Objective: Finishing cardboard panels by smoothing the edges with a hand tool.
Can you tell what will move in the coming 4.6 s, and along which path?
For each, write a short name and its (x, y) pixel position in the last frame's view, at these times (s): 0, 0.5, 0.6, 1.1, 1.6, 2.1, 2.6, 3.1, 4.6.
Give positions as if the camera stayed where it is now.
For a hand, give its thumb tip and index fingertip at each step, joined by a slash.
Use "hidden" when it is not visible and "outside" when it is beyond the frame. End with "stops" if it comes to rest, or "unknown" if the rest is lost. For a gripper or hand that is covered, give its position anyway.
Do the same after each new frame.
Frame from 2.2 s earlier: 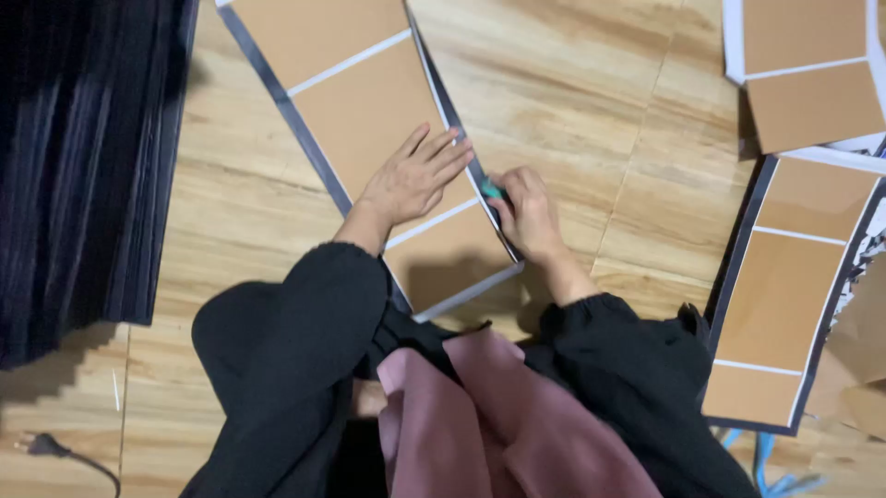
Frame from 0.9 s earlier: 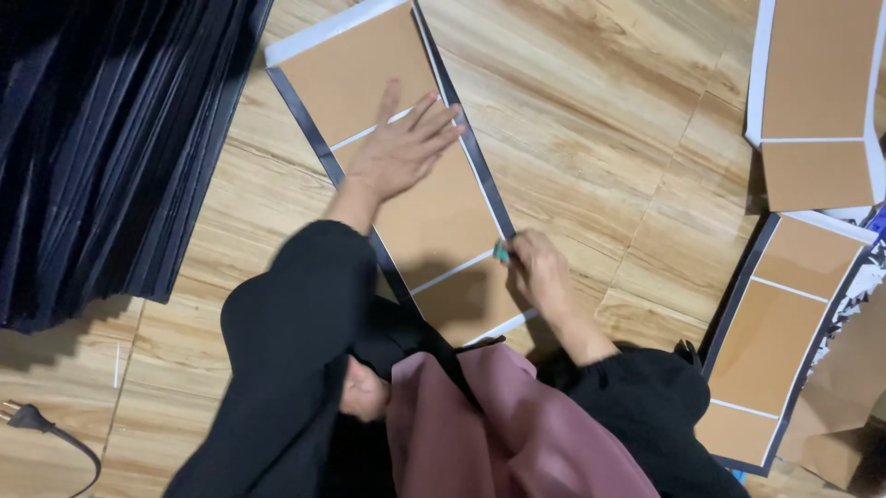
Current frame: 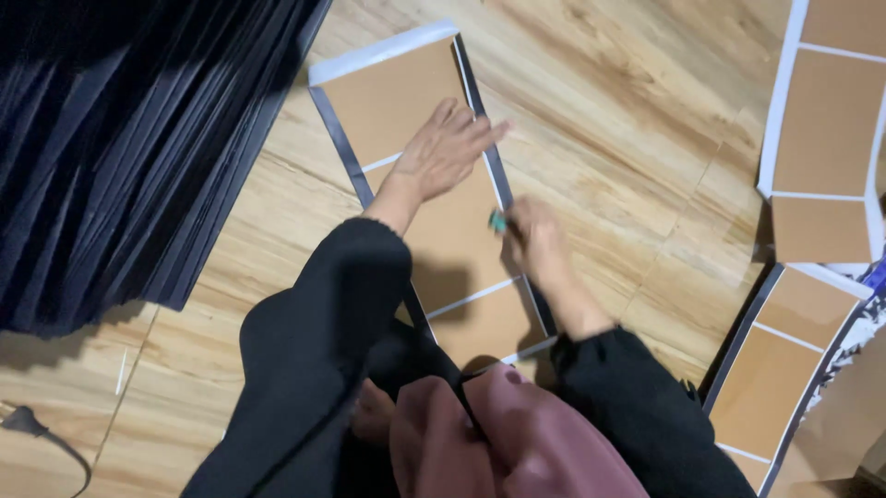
green smoothing tool: (498, 221) (485, 150) (484, 181) (474, 118) (465, 27) (449, 62) (472, 61) (473, 148) (595, 283)
three-section cardboard panel with paper edging: (436, 214) (436, 208) (437, 207) (434, 209) (436, 203) (434, 204) (440, 216) (439, 223) (432, 233)
left hand: (474, 154)/(505, 126) (445, 116)/(475, 91) (442, 111)/(474, 88) (425, 106)/(451, 51) (427, 92)/(444, 42) (408, 81)/(392, 18) (427, 114)/(404, 58) (434, 118)/(406, 61) (517, 214)/(535, 171)
right hand: (498, 232)/(500, 222) (490, 163)/(497, 153) (478, 194)/(484, 177) (472, 127)/(481, 117) (462, 38)/(468, 17) (446, 78)/(454, 58) (469, 71)/(480, 52) (472, 160)/(476, 145) (567, 282)/(590, 273)

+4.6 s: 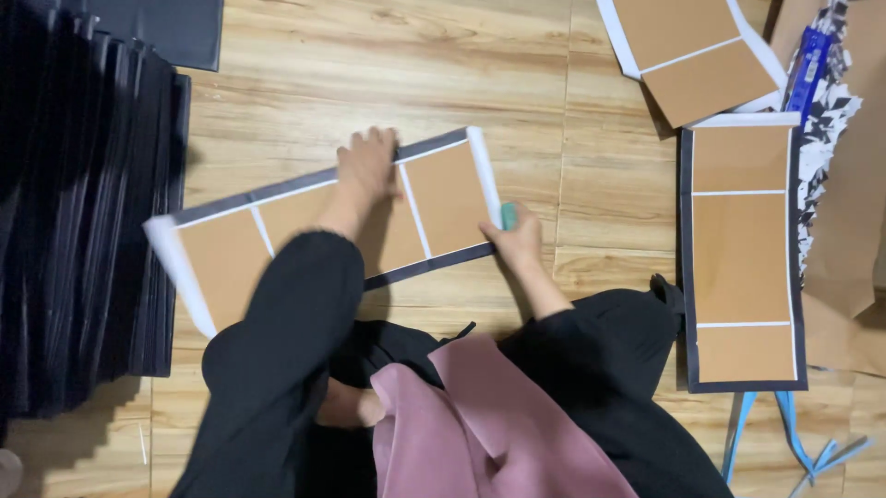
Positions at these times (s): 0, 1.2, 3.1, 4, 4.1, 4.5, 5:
green smoothing tool: (508, 216) (482, 206) (620, 214) (488, 226) (482, 232) (501, 148) (490, 190)
left hand: (396, 183)/(392, 141) (458, 219)/(465, 188) unknown
right hand: (480, 224)/(503, 210) (479, 213)/(483, 205) (698, 189)/(610, 181) (478, 234)/(491, 195) (478, 238)/(492, 197) (495, 151)/(498, 144) (491, 199)/(497, 189)

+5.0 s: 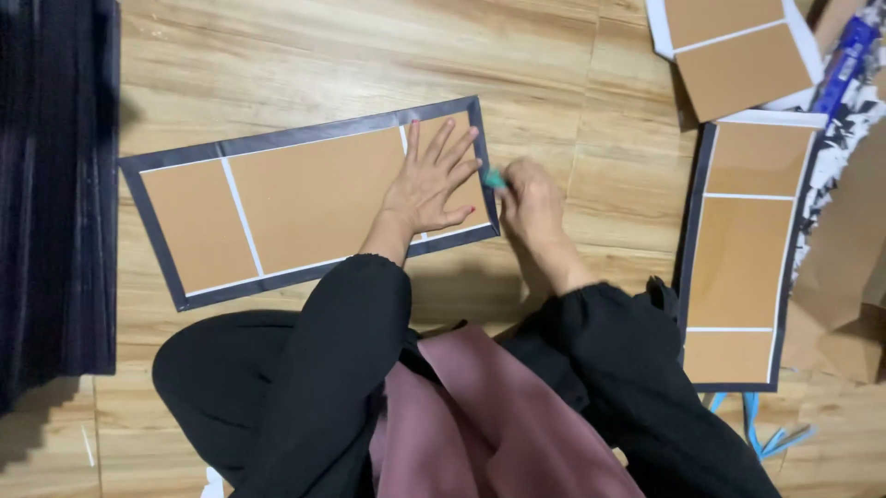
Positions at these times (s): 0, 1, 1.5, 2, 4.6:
green smoothing tool: (494, 180) (471, 106) (469, 87) (500, 245) outside
three-section cardboard panel with paper edging: (731, 30) (731, 30) (731, 30) (731, 30) outside
left hand: (474, 208)/(481, 161) (461, 247)/(438, 163) (462, 246)/(438, 161) (393, 220)/(348, 165) unknown
right hand: (494, 190)/(502, 181) (471, 121)/(481, 107) (470, 112)/(482, 99) (498, 255)/(504, 241) outside

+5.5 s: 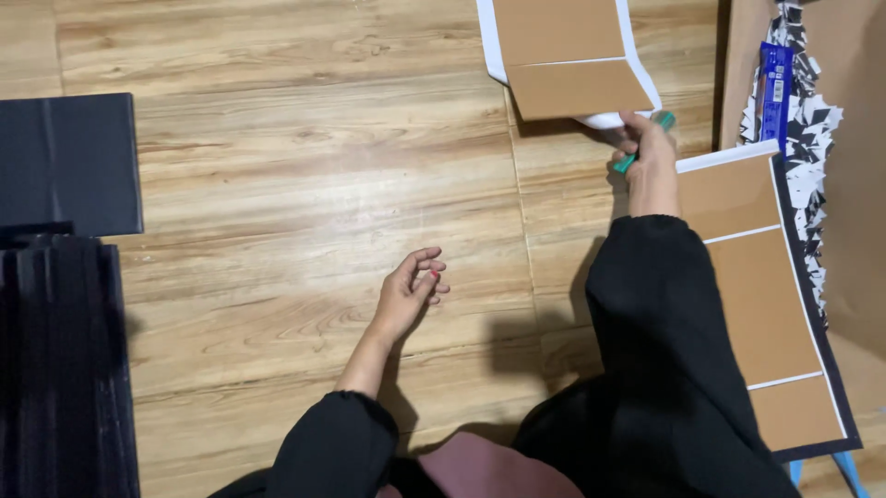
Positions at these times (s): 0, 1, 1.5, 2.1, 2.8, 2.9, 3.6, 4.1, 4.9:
green smoothing tool: (651, 136) (466, 390) (428, 378) (427, 218) (449, 374) (451, 376) (430, 383) (430, 385) (437, 381)
three-section cardboard panel with paper edging: (563, 35) (350, 318) (313, 356) (316, 257) (323, 304) (322, 316) (297, 304) (294, 293) (306, 294)
left hand: (432, 275)/(436, 251) (249, 406)/(203, 394) (264, 456)/(199, 444) (337, 384)/(334, 391) (360, 424)/(337, 377) (363, 428)/(341, 383) (401, 310)/(421, 287) (367, 313)/(399, 292) (317, 274)/(315, 182)
right hand: (622, 110)/(635, 120) (439, 383)/(445, 383) (390, 379)/(413, 366) (407, 236)/(435, 212) (430, 398)/(459, 369) (434, 395)/(458, 367) (424, 394)/(416, 342) (422, 405)/(414, 343) (428, 400)/(419, 344)

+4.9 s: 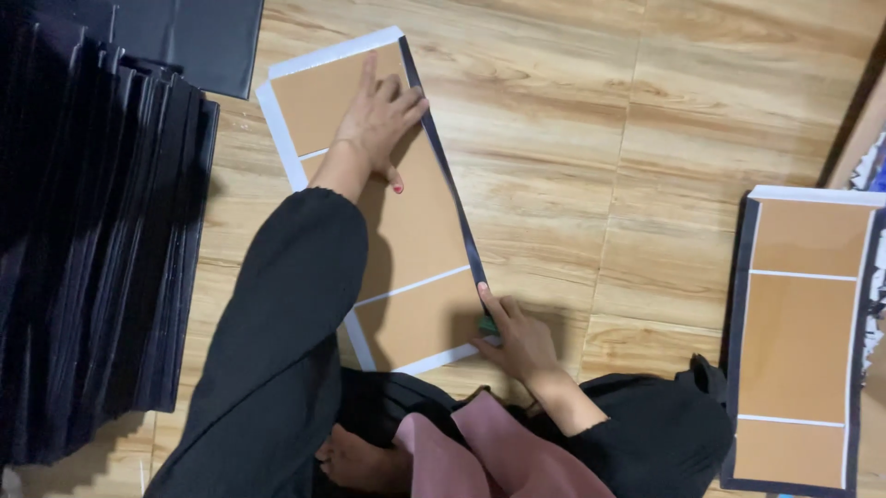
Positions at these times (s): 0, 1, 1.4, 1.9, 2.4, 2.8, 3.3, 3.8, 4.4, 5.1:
green smoothing tool: (489, 325) (487, 244) (475, 284) (488, 309) (480, 320) (430, 213) (439, 243) (409, 219) (407, 193) (350, 108)
three-section cardboard panel with paper edging: (390, 208) (379, 213) (375, 213) (368, 246) (370, 253) (371, 257) (370, 254) (370, 258) (369, 253) (365, 259)
left hand: (400, 192)/(428, 100) (442, 304)/(460, 233) (440, 305)/(459, 233) (450, 321)/(454, 245) (418, 282)/(429, 196) (418, 281)/(410, 192) (413, 272)/(409, 176) (387, 252)/(386, 146) (387, 249)/(383, 144) (384, 247)/(363, 153)
right hand: (474, 341)/(482, 287) (493, 256)/(492, 233) (478, 295)/(477, 279) (488, 320)/(497, 310) (487, 329)/(482, 316) (435, 223)/(436, 214) (447, 252)/(444, 245) (421, 224)/(417, 218) (414, 200)/(428, 204) (361, 121)/(357, 106)

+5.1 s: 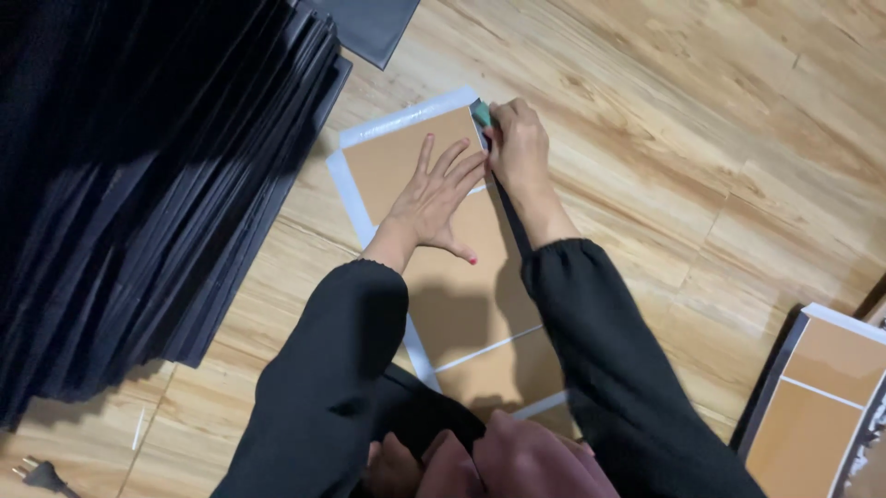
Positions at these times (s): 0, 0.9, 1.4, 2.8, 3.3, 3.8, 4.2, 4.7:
green smoothing tool: (482, 115) (485, 196) (522, 291) (704, 395) (679, 385) (681, 370) (674, 365) (668, 359)
three-section cardboard panel with paper edging: (454, 270) (456, 276) (454, 266) (473, 279) (486, 292) (479, 270) (487, 276) (487, 270)
left hand: (478, 264)/(486, 165) (477, 263)/(478, 145) (476, 280)/(517, 193) (545, 347)/(568, 340) (573, 403)/(598, 359) (567, 383)/(582, 347) (574, 384)/(597, 353) (575, 385)/(592, 355)
right hand: (487, 130)/(490, 115) (492, 195)/(496, 180) (528, 302)/(531, 287) (702, 401)/(708, 384) (680, 381)/(689, 365) (683, 365)/(677, 349) (679, 361)/(670, 346) (685, 364)/(667, 348)

